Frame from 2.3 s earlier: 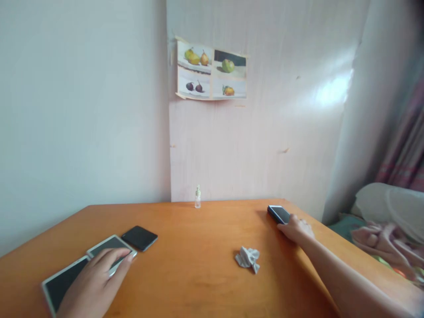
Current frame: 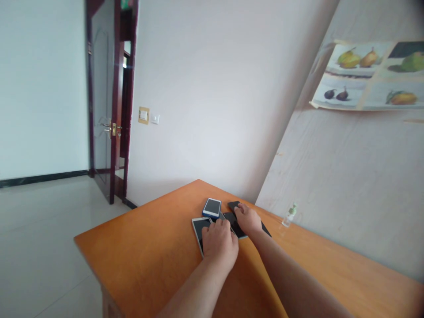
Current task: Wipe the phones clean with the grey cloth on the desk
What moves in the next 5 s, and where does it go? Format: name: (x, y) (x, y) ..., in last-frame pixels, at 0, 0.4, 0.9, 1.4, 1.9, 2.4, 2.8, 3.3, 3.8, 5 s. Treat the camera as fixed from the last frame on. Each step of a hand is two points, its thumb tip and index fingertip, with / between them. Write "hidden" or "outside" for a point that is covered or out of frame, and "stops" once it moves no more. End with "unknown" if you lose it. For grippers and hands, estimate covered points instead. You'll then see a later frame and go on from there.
slim black phone: (236, 208) (240, 213) (235, 208) (219, 203) stops
left hand: (229, 234)/(229, 231) (234, 242)/(231, 242) (230, 242)/(229, 241) (226, 240)/(225, 234) (232, 238)/(225, 234) (233, 238)/(226, 233) (240, 244)/(234, 238) (252, 251)/(247, 243) (262, 228)/(253, 215) (260, 231)/(250, 227)
right hand: (236, 208)/(237, 207) (244, 223)/(249, 216) (233, 217)/(235, 212) (224, 218)/(218, 210) (274, 244)/(266, 233) (382, 310)/(369, 303) outside outside (367, 315)/(356, 313) (368, 315)/(360, 315)

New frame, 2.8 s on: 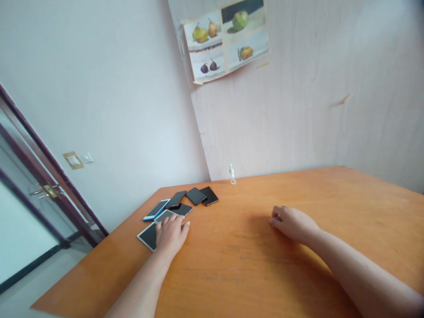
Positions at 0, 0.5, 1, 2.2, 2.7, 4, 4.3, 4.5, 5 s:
large black phone: (209, 196) (209, 196) (209, 196) (209, 196) (209, 195) (248, 240) (248, 242) (246, 242) (245, 232)
left hand: (187, 223)/(185, 221) (196, 222)/(195, 219) (210, 199)/(203, 193) (208, 203)/(203, 205) (228, 205)/(218, 199) (242, 213)/(240, 219) (248, 215)/(243, 211) (243, 212)/(238, 206) (242, 212)/(244, 207)
right hand: (274, 221)/(276, 221) (273, 215)/(273, 219) (272, 214)/(270, 217) (272, 214)/(272, 217) (272, 214)/(272, 217) (254, 223)/(265, 231) (252, 228)/(261, 233) (252, 228)/(261, 234) (253, 216)/(259, 226)

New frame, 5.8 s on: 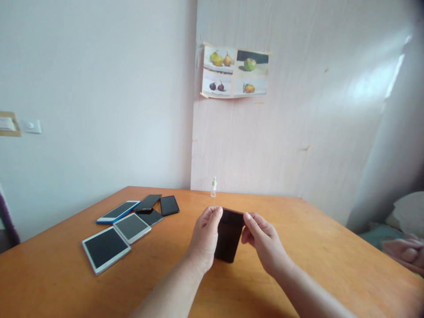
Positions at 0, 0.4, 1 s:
left hand: (222, 208)/(225, 218) (224, 211)/(223, 225) (221, 211)/(221, 226)
right hand: (247, 217)/(243, 229) (247, 217)/(247, 235) (244, 217)/(245, 237)

